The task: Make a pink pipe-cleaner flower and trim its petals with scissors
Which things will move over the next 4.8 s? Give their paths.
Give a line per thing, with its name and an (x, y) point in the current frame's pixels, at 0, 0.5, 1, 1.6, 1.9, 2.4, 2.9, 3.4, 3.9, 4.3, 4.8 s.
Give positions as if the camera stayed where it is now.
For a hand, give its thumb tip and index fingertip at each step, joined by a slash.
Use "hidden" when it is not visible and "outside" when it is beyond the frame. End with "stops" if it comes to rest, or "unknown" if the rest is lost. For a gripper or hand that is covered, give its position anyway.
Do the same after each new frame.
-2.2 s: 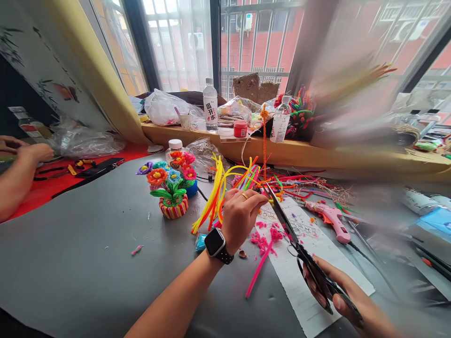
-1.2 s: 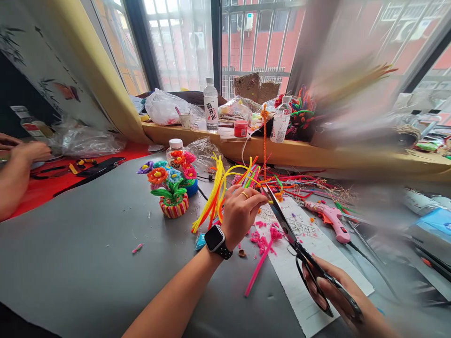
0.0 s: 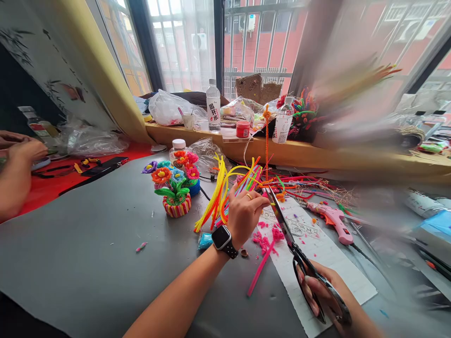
black-handled scissors: (296, 251) (293, 245) (295, 247) (298, 248) (304, 244) (324, 247) (315, 248) (315, 249) (312, 264) stops
small yellow pipe-cleaner piece: hidden hidden hidden hidden hidden hidden hidden (296, 206) (282, 224) (285, 228) (284, 227)
left hand: (266, 203)/(271, 206) (271, 202)/(274, 205) (267, 202)/(273, 207) (271, 203)/(275, 208) (267, 206)/(269, 209) (271, 195)/(272, 198) (275, 195)/(275, 195) (295, 207)/(294, 209) (282, 226)/(281, 230) (283, 226)/(280, 227) (284, 224)/(285, 227)
right hand: (302, 274)/(304, 288) (302, 268)/(304, 291) (318, 281)/(298, 283) (302, 266)/(308, 288) (309, 258)/(317, 286) (315, 255)/(325, 275) (310, 259)/(320, 280) (311, 264)/(321, 278) (283, 229)/(281, 230) (291, 233)/(285, 233) (289, 235)/(280, 227)

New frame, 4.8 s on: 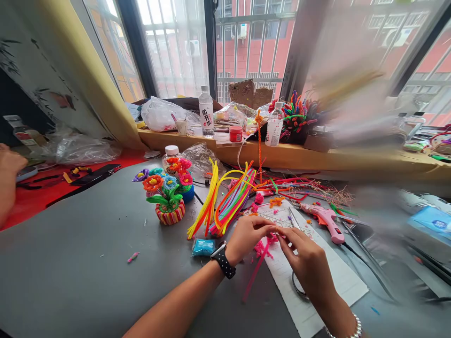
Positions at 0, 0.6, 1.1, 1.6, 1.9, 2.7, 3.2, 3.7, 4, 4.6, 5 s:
pink pipe-cleaner flower with stem: (260, 262) (260, 262) (260, 262) (268, 240) (278, 232) (281, 235) (280, 234) (277, 240) (276, 247) stops
small yellow pipe-cleaner piece: (277, 230) (276, 232) (278, 233) (286, 227) (295, 224) (294, 230) (293, 230) (288, 231) stops
left hand: (277, 227)/(278, 230) (283, 232)/(269, 223) (282, 232)/(269, 225) (273, 243)/(268, 242) (277, 235)/(277, 233) (283, 237)/(283, 236) (284, 238)/(284, 237) (289, 242)/(281, 233) (283, 234)/(280, 234) (280, 235)/(280, 239) (284, 235)/(282, 238)
right hand: (281, 238)/(273, 230) (280, 238)/(274, 230) (281, 236)/(277, 237) (290, 230)/(288, 227) (301, 228)/(297, 226) (302, 234)/(295, 231) (301, 235)/(296, 233) (294, 232)/(291, 235) (290, 233)/(287, 235) (288, 237)/(283, 236) (296, 233)/(291, 225)

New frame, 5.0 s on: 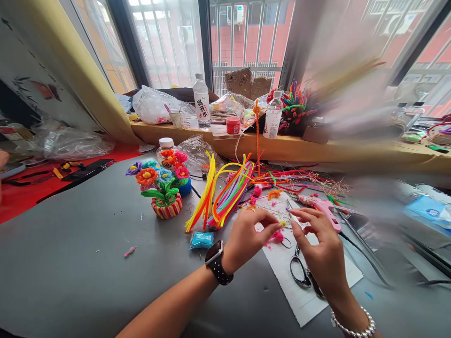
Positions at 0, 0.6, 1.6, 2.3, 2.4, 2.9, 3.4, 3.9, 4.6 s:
right hand: (294, 224)/(289, 217) (287, 228)/(283, 227) (292, 226)/(289, 224) (285, 227)/(283, 226) (285, 227)/(282, 226) (286, 228)/(283, 226) (284, 230)/(282, 225) (285, 231)/(281, 226) (285, 230)/(276, 220)

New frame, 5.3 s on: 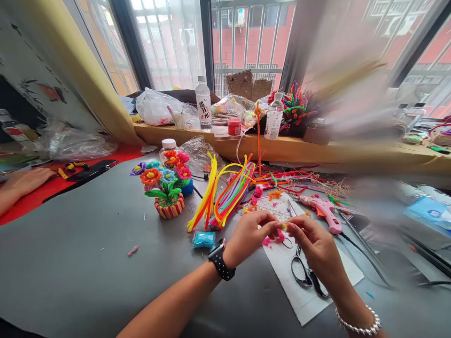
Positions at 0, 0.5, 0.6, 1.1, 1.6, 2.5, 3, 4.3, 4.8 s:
left hand: (286, 225)/(281, 235) (282, 227)/(279, 233) (281, 226)/(278, 233) (286, 231)/(284, 228) (284, 230)/(283, 230) (281, 234)/(285, 236) (281, 230)/(281, 230) (282, 224)/(282, 225) (246, 193)/(247, 194)
right hand: (288, 226)/(285, 231) (289, 225)/(284, 238) (288, 226)/(283, 238) (292, 223)/(289, 235) (294, 226)/(290, 239) (295, 228)/(293, 245) (291, 230)/(287, 239) (290, 226)/(285, 231) (295, 232)/(302, 236)

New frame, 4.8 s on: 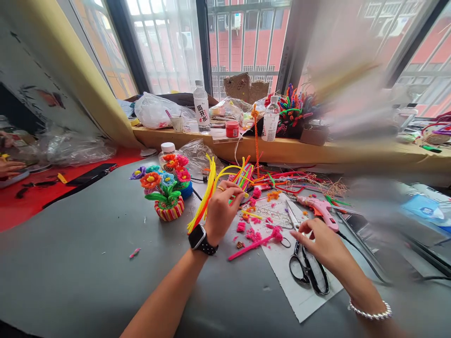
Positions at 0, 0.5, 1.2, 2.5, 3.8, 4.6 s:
black-handled scissors: (301, 249) (301, 242) (304, 240) (299, 247) stops
left hand: (244, 194)/(246, 195) (234, 189)/(235, 191) (234, 190)/(236, 192) (272, 226)/(273, 228) (271, 227)/(274, 229) (271, 229)/(266, 234)
right hand: (293, 231)/(300, 235) (295, 248)/(300, 234) (314, 259)/(296, 243) (276, 230)/(275, 236) stops

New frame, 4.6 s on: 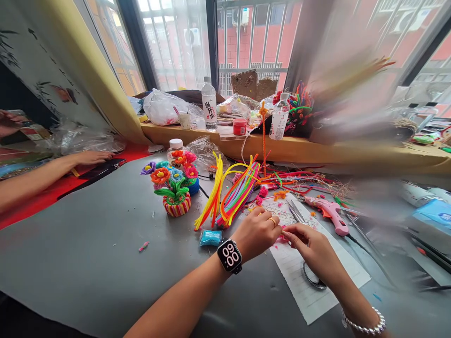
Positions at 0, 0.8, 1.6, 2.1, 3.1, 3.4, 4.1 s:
left hand: (279, 228)/(274, 233) (279, 229)/(275, 232) (278, 230)/(275, 232) (278, 232)/(274, 233) (278, 222)/(277, 225) (283, 221)/(277, 224) (247, 191)/(245, 195)
right hand: (284, 231)/(281, 235) (284, 232)/(281, 235) (283, 230)/(281, 235) (285, 230)/(284, 236) (288, 227)/(284, 229) (288, 225)/(282, 225) (296, 221)/(291, 224)

